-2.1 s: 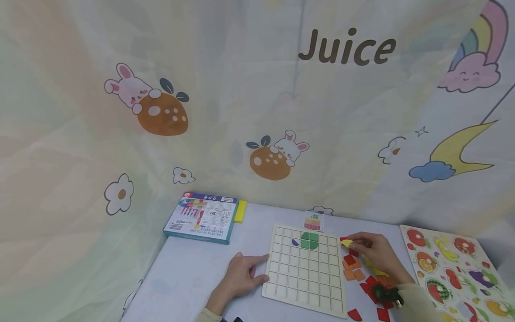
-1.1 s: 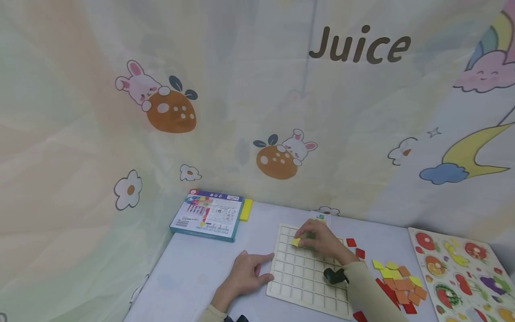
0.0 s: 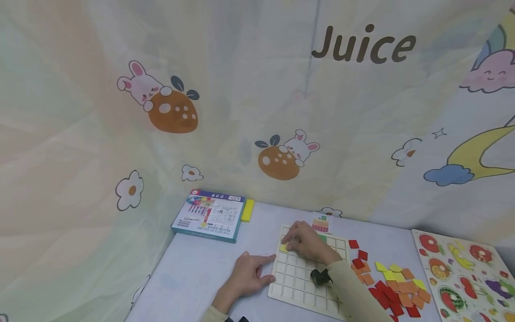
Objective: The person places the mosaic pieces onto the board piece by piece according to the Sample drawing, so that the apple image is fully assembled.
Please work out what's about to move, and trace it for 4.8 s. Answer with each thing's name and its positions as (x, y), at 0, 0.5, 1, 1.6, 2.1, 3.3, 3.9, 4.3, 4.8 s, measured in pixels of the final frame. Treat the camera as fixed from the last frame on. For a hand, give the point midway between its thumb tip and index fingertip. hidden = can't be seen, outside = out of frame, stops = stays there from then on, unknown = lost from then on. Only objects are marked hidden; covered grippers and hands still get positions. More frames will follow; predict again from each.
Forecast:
yellow mosaic tile: (389, 276) (389, 276) (390, 276) (391, 276) (389, 275) (379, 266) (338, 255) (315, 247) (295, 250)
right hand: (287, 247) (288, 247) (348, 253) (396, 276) (391, 275) (383, 267) (341, 255) (319, 248) (298, 250)

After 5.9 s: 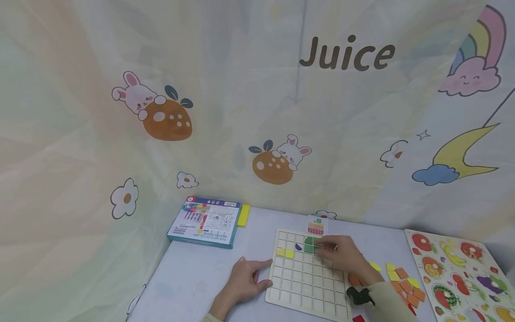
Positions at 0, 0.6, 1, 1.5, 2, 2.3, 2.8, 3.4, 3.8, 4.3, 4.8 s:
yellow mosaic tile: (375, 267) (375, 267) (375, 266) (372, 260) (345, 247) (316, 250) (299, 254) stops
right hand: (318, 250) (375, 267) (377, 269) (375, 262) (348, 251) (320, 256) (301, 258) (301, 260) (302, 259) (348, 257) (393, 268)

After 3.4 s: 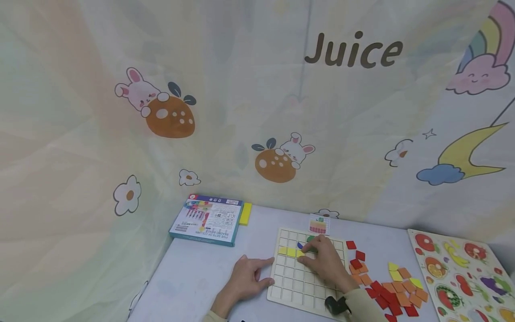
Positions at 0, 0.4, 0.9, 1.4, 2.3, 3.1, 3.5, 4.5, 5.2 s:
yellow mosaic tile: (393, 266) (393, 266) (393, 266) (395, 266) (379, 262) (374, 264) (373, 265) (364, 249) (316, 255)
right hand: (303, 258) (304, 258) (350, 256) (395, 268) (382, 263) (374, 264) (374, 267) (370, 251) (320, 259)

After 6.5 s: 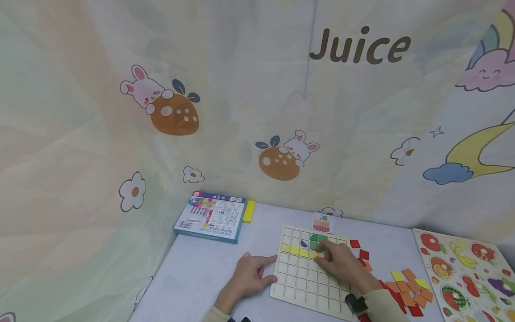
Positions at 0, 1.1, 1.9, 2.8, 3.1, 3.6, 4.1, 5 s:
yellow mosaic tile: (398, 276) (398, 275) (390, 275) (390, 276) (386, 268) (379, 265) (376, 265) (376, 247)
right hand: (317, 258) (404, 276) (396, 276) (392, 277) (387, 266) (381, 268) (380, 270) (383, 248)

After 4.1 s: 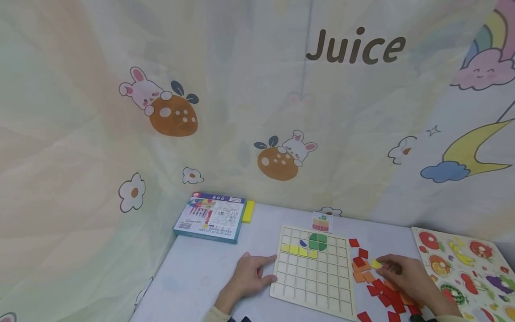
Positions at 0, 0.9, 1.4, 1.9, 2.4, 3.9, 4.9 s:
yellow mosaic tile: (376, 264) (375, 246) (357, 247) (328, 254) (323, 255) stops
right hand: (380, 269) (382, 247) (363, 248) (332, 257) (327, 259) (412, 272) (419, 286)

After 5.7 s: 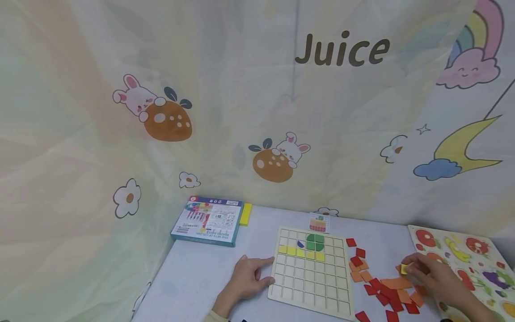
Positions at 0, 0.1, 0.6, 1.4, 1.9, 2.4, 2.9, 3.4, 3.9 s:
yellow mosaic tile: (405, 269) (402, 268) (389, 264) (385, 259) (384, 260) (383, 257) (358, 252) (336, 254) (329, 257)
right hand: (406, 268) (403, 266) (398, 260) (389, 261) (384, 264) (383, 262) (361, 253) (337, 259) (330, 261)

